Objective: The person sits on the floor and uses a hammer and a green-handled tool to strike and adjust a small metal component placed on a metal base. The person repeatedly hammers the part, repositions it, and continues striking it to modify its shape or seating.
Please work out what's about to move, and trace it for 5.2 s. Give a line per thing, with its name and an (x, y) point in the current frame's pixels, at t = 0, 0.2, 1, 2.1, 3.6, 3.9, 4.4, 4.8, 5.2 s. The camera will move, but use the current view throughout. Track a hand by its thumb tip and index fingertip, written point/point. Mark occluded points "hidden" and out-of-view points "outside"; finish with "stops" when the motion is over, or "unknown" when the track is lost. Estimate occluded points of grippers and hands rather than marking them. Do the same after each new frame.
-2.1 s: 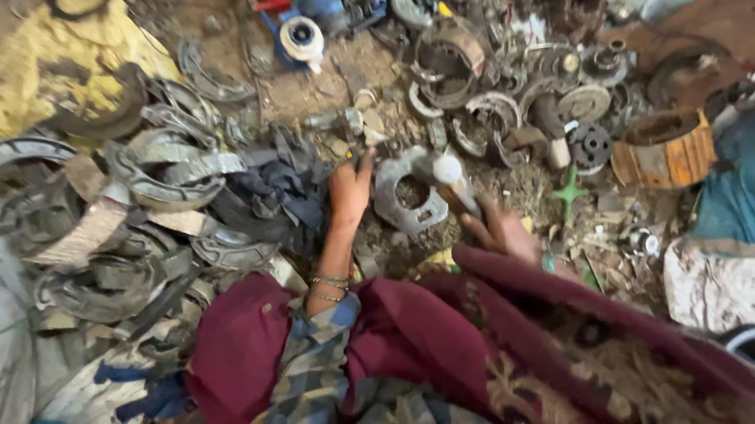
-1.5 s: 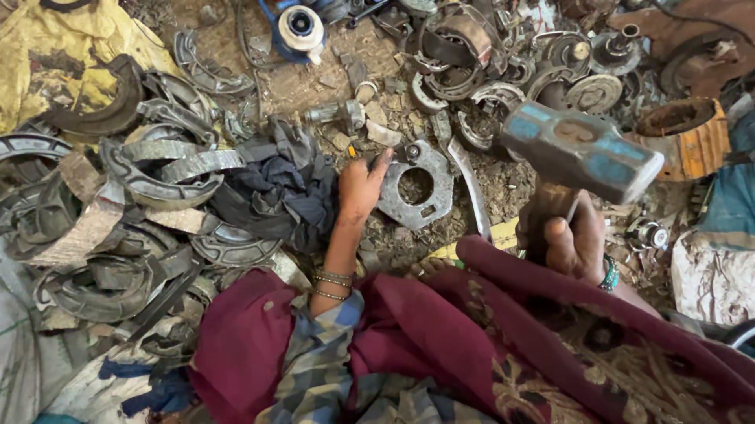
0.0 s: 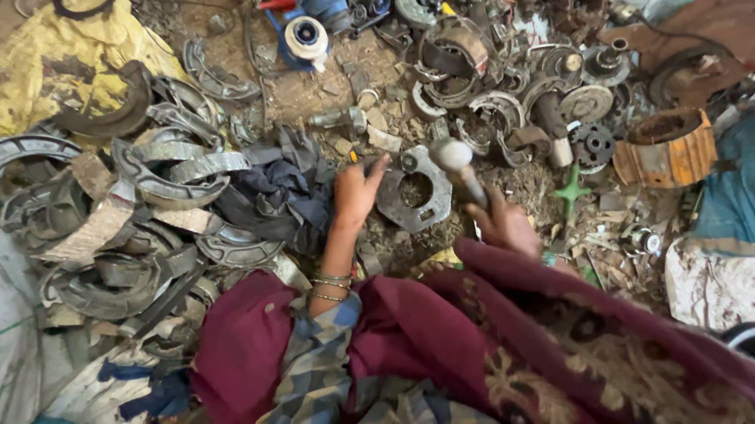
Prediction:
blue-headed hammer with wooden handle: (459, 170) (528, 147) (542, 180) (549, 150) (526, 203) stops
small dark metal lever with pin: (394, 163) (400, 164) (399, 160) (399, 152) (390, 154) (402, 152) (408, 163) (418, 164) (424, 167)
left hand: (396, 153)/(380, 157) (399, 154)/(378, 170) (396, 153)/(380, 166) (391, 149)/(383, 156) (387, 156)/(378, 159) (396, 162)/(389, 165) (400, 158)/(394, 169) (418, 168)/(409, 178) (424, 172)/(410, 174)
right hand: (469, 207)/(483, 198) (522, 205)/(518, 191) (495, 213)/(493, 202) (544, 197)/(539, 185) (522, 227)/(527, 230) (509, 231)/(515, 233) (506, 232)/(511, 235) (505, 233)/(512, 238) (512, 234)/(519, 239)

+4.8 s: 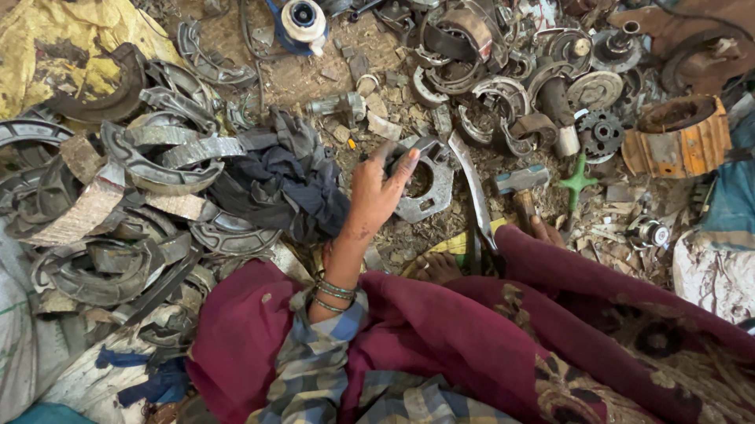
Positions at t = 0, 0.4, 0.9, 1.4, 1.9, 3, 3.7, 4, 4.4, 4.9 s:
small dark metal lever with pin: (415, 147) (421, 150) (431, 152) (443, 158) (490, 202) (501, 217) (504, 219) (499, 222) (485, 214) (473, 196)
left hand: (414, 152)/(407, 162) (420, 155)/(406, 158) (408, 153)/(418, 171) (422, 159)/(427, 178) (484, 225)/(477, 199) (464, 233)/(490, 210) (462, 235)/(488, 218) (457, 235)/(483, 218) (462, 223)/(465, 169) (454, 220)/(486, 198)
right hand: (508, 221)/(515, 227) (515, 223)/(523, 228) (508, 227)/(517, 232) (535, 216)/(547, 218) (538, 212)/(519, 189) (518, 218)/(507, 193) (519, 232)/(519, 195) (507, 238)/(508, 202) (510, 237)/(518, 207) (514, 218)/(518, 186)

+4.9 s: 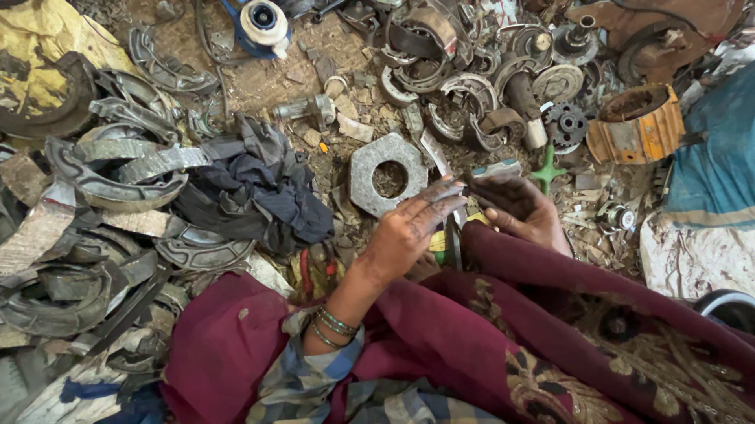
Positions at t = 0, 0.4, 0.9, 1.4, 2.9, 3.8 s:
blue-headed hammer with wooden handle: (497, 173) (497, 173) (497, 173) (497, 173) (500, 183) (400, 164)
small dark metal lever with pin: (449, 192) (444, 188) (375, 153) (375, 156) (371, 154) (363, 155)
left hand: (433, 217)/(463, 194) (421, 204)/(449, 186) (368, 175)/(386, 153) (385, 168)/(384, 144) (377, 161)/(357, 172) (377, 174)/(358, 178)
right hand: (490, 211)/(493, 179) (489, 210)/(489, 186) (464, 249)/(454, 235) (474, 240)/(461, 236) (504, 234)/(508, 215) (420, 210)/(431, 162)

